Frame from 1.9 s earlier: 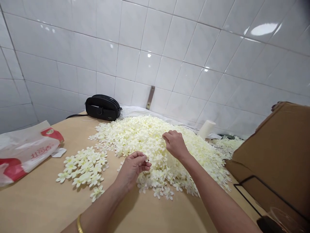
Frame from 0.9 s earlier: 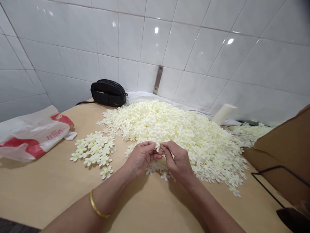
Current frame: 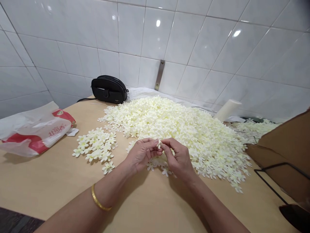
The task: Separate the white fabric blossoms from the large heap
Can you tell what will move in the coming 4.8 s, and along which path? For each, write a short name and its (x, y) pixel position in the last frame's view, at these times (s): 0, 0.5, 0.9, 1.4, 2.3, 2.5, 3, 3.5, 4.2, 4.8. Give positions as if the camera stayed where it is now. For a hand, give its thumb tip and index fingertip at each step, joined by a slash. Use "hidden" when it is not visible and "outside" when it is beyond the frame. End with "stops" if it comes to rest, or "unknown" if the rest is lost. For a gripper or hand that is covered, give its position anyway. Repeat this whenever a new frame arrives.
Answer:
left hand: (160, 143)/(159, 144) (160, 144)/(159, 144) (158, 142)/(158, 142) (159, 142)/(157, 141) (161, 146)/(161, 146) (159, 143)/(160, 146) (160, 141)/(163, 151) (161, 141)/(161, 144) (161, 142)/(157, 143) (161, 141)/(158, 142)
right hand: (165, 145)/(160, 147) (166, 145)/(161, 148) (165, 145)/(161, 147) (165, 142)/(162, 143) (163, 148)/(156, 141) (166, 146)/(160, 142) (167, 142)/(166, 151) (164, 144)/(163, 133) (159, 148)/(160, 150) (166, 141)/(165, 151)

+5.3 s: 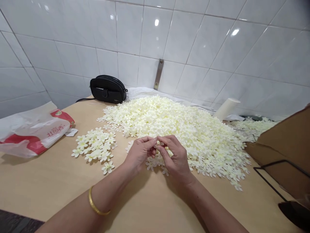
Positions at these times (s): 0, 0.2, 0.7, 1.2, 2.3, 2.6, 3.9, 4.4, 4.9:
left hand: (159, 139)/(158, 143) (159, 138)/(159, 144) (162, 143)/(159, 146) (160, 139)/(161, 143) (161, 145)/(159, 144) (159, 147)/(157, 146) (161, 141)/(159, 143) (163, 145)/(162, 148) (164, 146)/(161, 148)
right hand: (162, 146)/(157, 138) (164, 145)/(159, 144) (164, 142)/(159, 138) (167, 144)/(160, 146) (165, 144)/(160, 147) (164, 146)/(158, 149) (164, 146)/(157, 145) (164, 145)/(159, 142) (166, 143)/(161, 141)

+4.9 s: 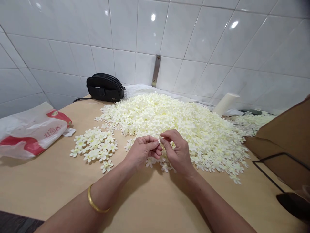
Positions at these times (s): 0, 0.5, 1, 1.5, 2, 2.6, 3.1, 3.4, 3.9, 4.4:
white fabric blossom: (159, 140) (157, 141) (157, 139) (151, 140) (148, 134) (168, 149) (186, 172) (181, 151) (167, 113) (123, 131)
left hand: (162, 143)/(159, 145) (161, 142)/(158, 144) (156, 142)/(155, 143) (150, 136)/(148, 138) (148, 131)/(146, 133) (175, 151)/(171, 154) (187, 170)/(183, 179) (182, 150)/(178, 158) (170, 111)/(165, 115) (123, 127)/(120, 133)
right hand: (164, 140)/(159, 138) (161, 142)/(156, 140) (163, 139)/(158, 139) (173, 131)/(172, 132) (180, 131)/(177, 132) (184, 157)/(171, 149) (193, 163)/(187, 170) (188, 143)/(185, 154) (173, 146)/(166, 147) (165, 159)/(160, 155)

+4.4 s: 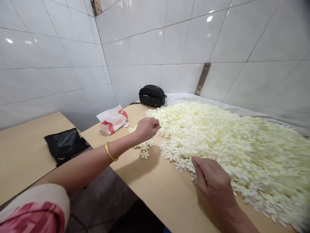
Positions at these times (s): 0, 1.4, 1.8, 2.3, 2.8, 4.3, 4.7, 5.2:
white fabric blossom: (160, 130) (179, 185) (179, 181) (184, 168) (204, 157) hidden hidden hidden
left hand: (161, 127)/(158, 131) (178, 188)/(175, 187) (177, 185)/(178, 183) (186, 176)/(185, 168) (205, 160)/(201, 164) (174, 133)/(170, 135) (176, 137)/(179, 135) (178, 136)/(180, 134)
right hand: (195, 165)/(191, 160) (193, 166)/(188, 163) (195, 164)/(190, 162) (196, 162)/(191, 160) (209, 155)/(208, 160) (185, 160)/(181, 161) (196, 153)/(194, 156) (210, 151)/(207, 152)

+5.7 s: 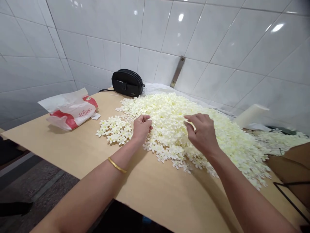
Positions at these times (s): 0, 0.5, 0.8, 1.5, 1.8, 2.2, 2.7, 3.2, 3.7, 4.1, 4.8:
left hand: (153, 122)/(151, 118) (150, 121)/(148, 118) (149, 121)/(148, 118) (148, 120)/(151, 117) (149, 123)/(153, 120) (149, 122)/(152, 120) (149, 123)/(153, 120) (159, 120)/(161, 124) (171, 132)/(170, 137) (167, 129)/(167, 131) (155, 120)/(151, 114)
right hand: (186, 124)/(182, 121) (166, 150)/(161, 150) (172, 144)/(172, 148) (187, 116)/(183, 115) (167, 146)/(163, 148) (157, 152)/(156, 156) (165, 146)/(162, 147) (180, 135)/(177, 137) (177, 142)/(171, 138) (182, 139)/(177, 138) (178, 128)/(173, 125)

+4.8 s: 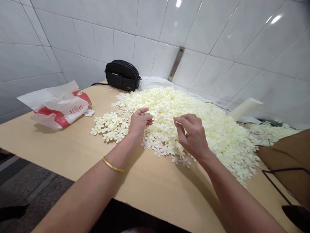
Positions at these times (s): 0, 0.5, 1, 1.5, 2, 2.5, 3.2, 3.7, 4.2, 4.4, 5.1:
white fabric blossom: hidden (185, 129) (190, 136) (186, 134) (192, 140) (188, 139) hidden hidden (189, 134) (187, 135) (193, 140)
left hand: (154, 117)/(150, 110) (190, 136)/(188, 125) (190, 132)/(187, 128) (185, 129)/(185, 136) (190, 141)/(187, 142) (190, 142)/(190, 143) (182, 134)/(185, 142) (191, 139)/(192, 143) (189, 139)/(185, 139) (192, 140)/(186, 141) (187, 136)/(188, 144)
right hand: (179, 124)/(173, 121) (191, 137)/(185, 127) (191, 140)/(185, 133) (188, 139)/(183, 134) (186, 141)/(181, 128) (187, 139)/(179, 132) (192, 141)/(187, 131) (203, 136)/(202, 121) (191, 138)/(191, 123) (188, 138)/(183, 125) (203, 134)/(194, 136)

